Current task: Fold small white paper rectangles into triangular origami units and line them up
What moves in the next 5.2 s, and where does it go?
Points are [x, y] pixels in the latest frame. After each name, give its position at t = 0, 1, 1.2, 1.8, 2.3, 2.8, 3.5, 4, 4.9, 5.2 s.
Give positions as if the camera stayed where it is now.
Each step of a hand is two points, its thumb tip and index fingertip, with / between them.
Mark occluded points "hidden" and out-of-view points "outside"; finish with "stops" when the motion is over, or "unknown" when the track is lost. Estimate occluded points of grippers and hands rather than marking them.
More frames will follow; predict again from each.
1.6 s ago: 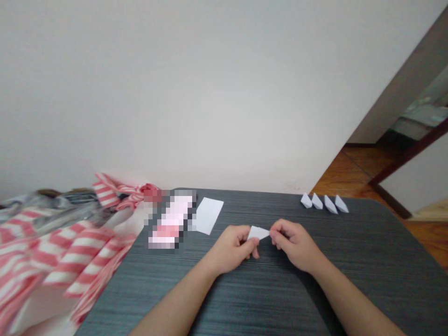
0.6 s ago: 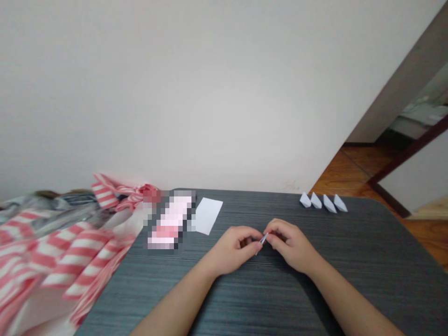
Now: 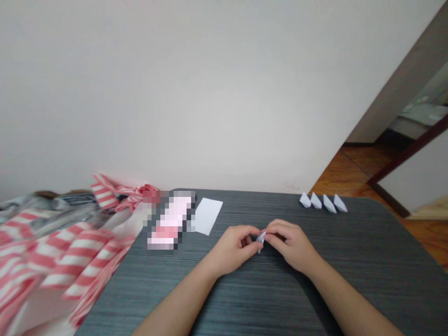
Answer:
white folded origami paper: [261, 240] [264, 245] [263, 245] [262, 248] [262, 250] [259, 242] [260, 239] [261, 239] [256, 243] [256, 244]
left hand: [262, 245]/[265, 241] [261, 243]/[258, 252] [260, 243]/[257, 252] [261, 245]/[255, 257] [261, 247]/[256, 258] [258, 240]/[253, 254] [256, 235]/[251, 252] [258, 235]/[257, 247] [259, 235]/[256, 249] [259, 237]/[253, 251]
right hand: [265, 235]/[262, 241] [265, 236]/[269, 243] [264, 238]/[266, 243] [264, 240]/[268, 248] [263, 239]/[264, 248] [263, 240]/[267, 249] [266, 237]/[269, 246] [267, 237]/[268, 245] [264, 248]/[265, 248] [265, 243]/[266, 249]

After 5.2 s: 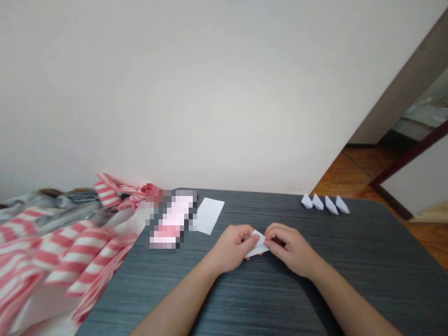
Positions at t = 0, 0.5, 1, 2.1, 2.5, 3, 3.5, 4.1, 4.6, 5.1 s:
white folded origami paper: [258, 244] [260, 242] [259, 242] [262, 239] [263, 240] [263, 236] [264, 231] [264, 226] [265, 238] [262, 242]
left hand: [261, 237]/[255, 250] [262, 244]/[259, 250] [260, 241]/[261, 250] [261, 240]/[260, 250] [262, 241]/[262, 251] [259, 236]/[257, 249] [258, 230]/[255, 240] [255, 225]/[250, 225] [258, 230]/[255, 237] [260, 236]/[261, 235]
right hand: [266, 243]/[268, 249] [268, 238]/[269, 244] [265, 244]/[266, 250] [267, 240]/[270, 251] [265, 241]/[270, 253] [267, 237]/[274, 250] [271, 234]/[276, 248] [272, 231]/[277, 243] [276, 230]/[266, 220] [272, 238]/[271, 242]

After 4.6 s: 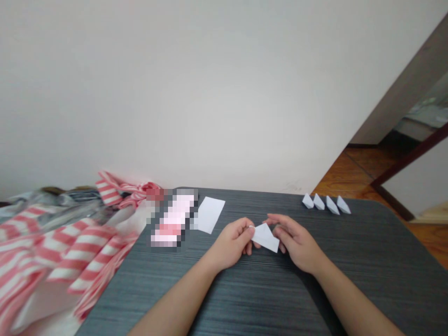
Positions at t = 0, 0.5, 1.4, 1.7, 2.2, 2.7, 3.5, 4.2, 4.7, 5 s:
left hand: [258, 229]/[256, 236] [260, 235]/[261, 234] [262, 242]/[260, 248] [259, 235]/[257, 243] [260, 235]/[260, 239] [259, 233]/[259, 239] [261, 241]/[264, 241] [260, 239]/[262, 240] [259, 243]/[262, 247] [258, 242]/[262, 245]
right hand: [276, 229]/[267, 219] [272, 237]/[271, 241] [270, 235]/[262, 231] [270, 238]/[263, 234] [268, 245]/[265, 236] [269, 246]/[266, 243] [270, 236]/[270, 242] [269, 240]/[264, 230] [269, 239]/[263, 229] [269, 238]/[272, 246]

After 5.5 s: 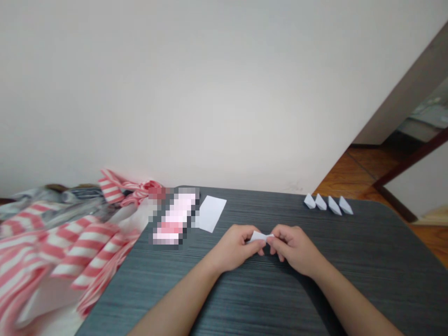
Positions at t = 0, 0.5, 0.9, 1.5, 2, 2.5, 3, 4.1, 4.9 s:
white folded origami paper: [260, 237] [259, 238] [265, 231] [265, 231] [266, 228] [266, 227] [263, 231] [265, 228] [262, 235]
left hand: [265, 244]/[265, 251] [263, 245]/[264, 252] [262, 234]/[259, 249] [261, 231]/[257, 248] [258, 227]/[256, 244] [257, 228]/[256, 242] [263, 236]/[261, 247] [261, 233]/[257, 244] [261, 237]/[263, 249]
right hand: [268, 239]/[273, 252] [267, 242]/[270, 254] [272, 234]/[276, 247] [272, 234]/[276, 247] [274, 232]/[278, 243] [273, 231]/[279, 244] [270, 235]/[277, 245] [273, 232]/[279, 243] [273, 235]/[275, 246]

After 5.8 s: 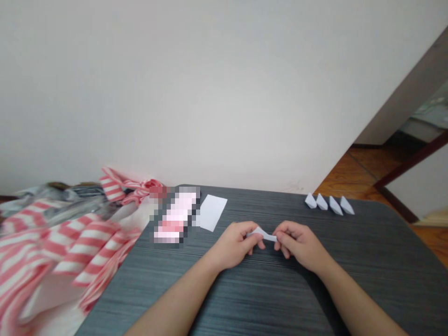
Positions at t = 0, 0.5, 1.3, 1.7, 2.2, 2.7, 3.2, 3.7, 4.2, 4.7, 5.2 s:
left hand: [261, 236]/[264, 248] [261, 236]/[263, 248] [263, 241]/[265, 244] [261, 232]/[261, 240] [261, 231]/[260, 237] [265, 239]/[263, 241] [264, 238]/[263, 242] [265, 238]/[266, 228] [262, 235]/[262, 237] [263, 237]/[265, 238] [262, 237]/[263, 244]
right hand: [275, 235]/[276, 242] [275, 235]/[278, 244] [273, 231]/[277, 240] [274, 235]/[271, 240] [272, 237]/[265, 235] [272, 231]/[272, 241] [272, 232]/[271, 241] [273, 232]/[273, 243] [269, 237]/[270, 239] [271, 239]/[271, 248] [270, 238]/[270, 246]

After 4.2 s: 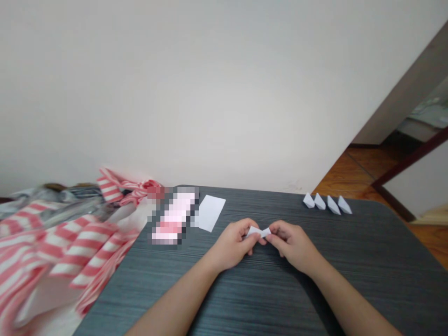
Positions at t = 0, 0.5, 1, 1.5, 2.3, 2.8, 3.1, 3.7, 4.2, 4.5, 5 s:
white folded origami paper: [258, 232] [258, 234] [256, 235] [255, 235] [256, 237] [256, 238] [255, 238] [257, 235] [258, 235] [260, 238] [261, 249]
left hand: [261, 235]/[261, 237] [261, 237]/[264, 239] [261, 237]/[262, 244] [260, 237]/[260, 242] [262, 236]/[262, 243] [262, 239]/[263, 246] [262, 240]/[264, 246] [261, 233]/[262, 238] [262, 232]/[261, 240] [254, 221]/[261, 230] [257, 244]/[268, 242]
right hand: [268, 237]/[268, 239] [269, 239]/[270, 248] [269, 238]/[269, 246] [269, 238]/[265, 245] [269, 234]/[264, 241] [267, 241]/[268, 253] [267, 240]/[269, 253] [270, 238]/[271, 247] [268, 238]/[270, 246] [272, 236]/[275, 244] [268, 239]/[271, 248]

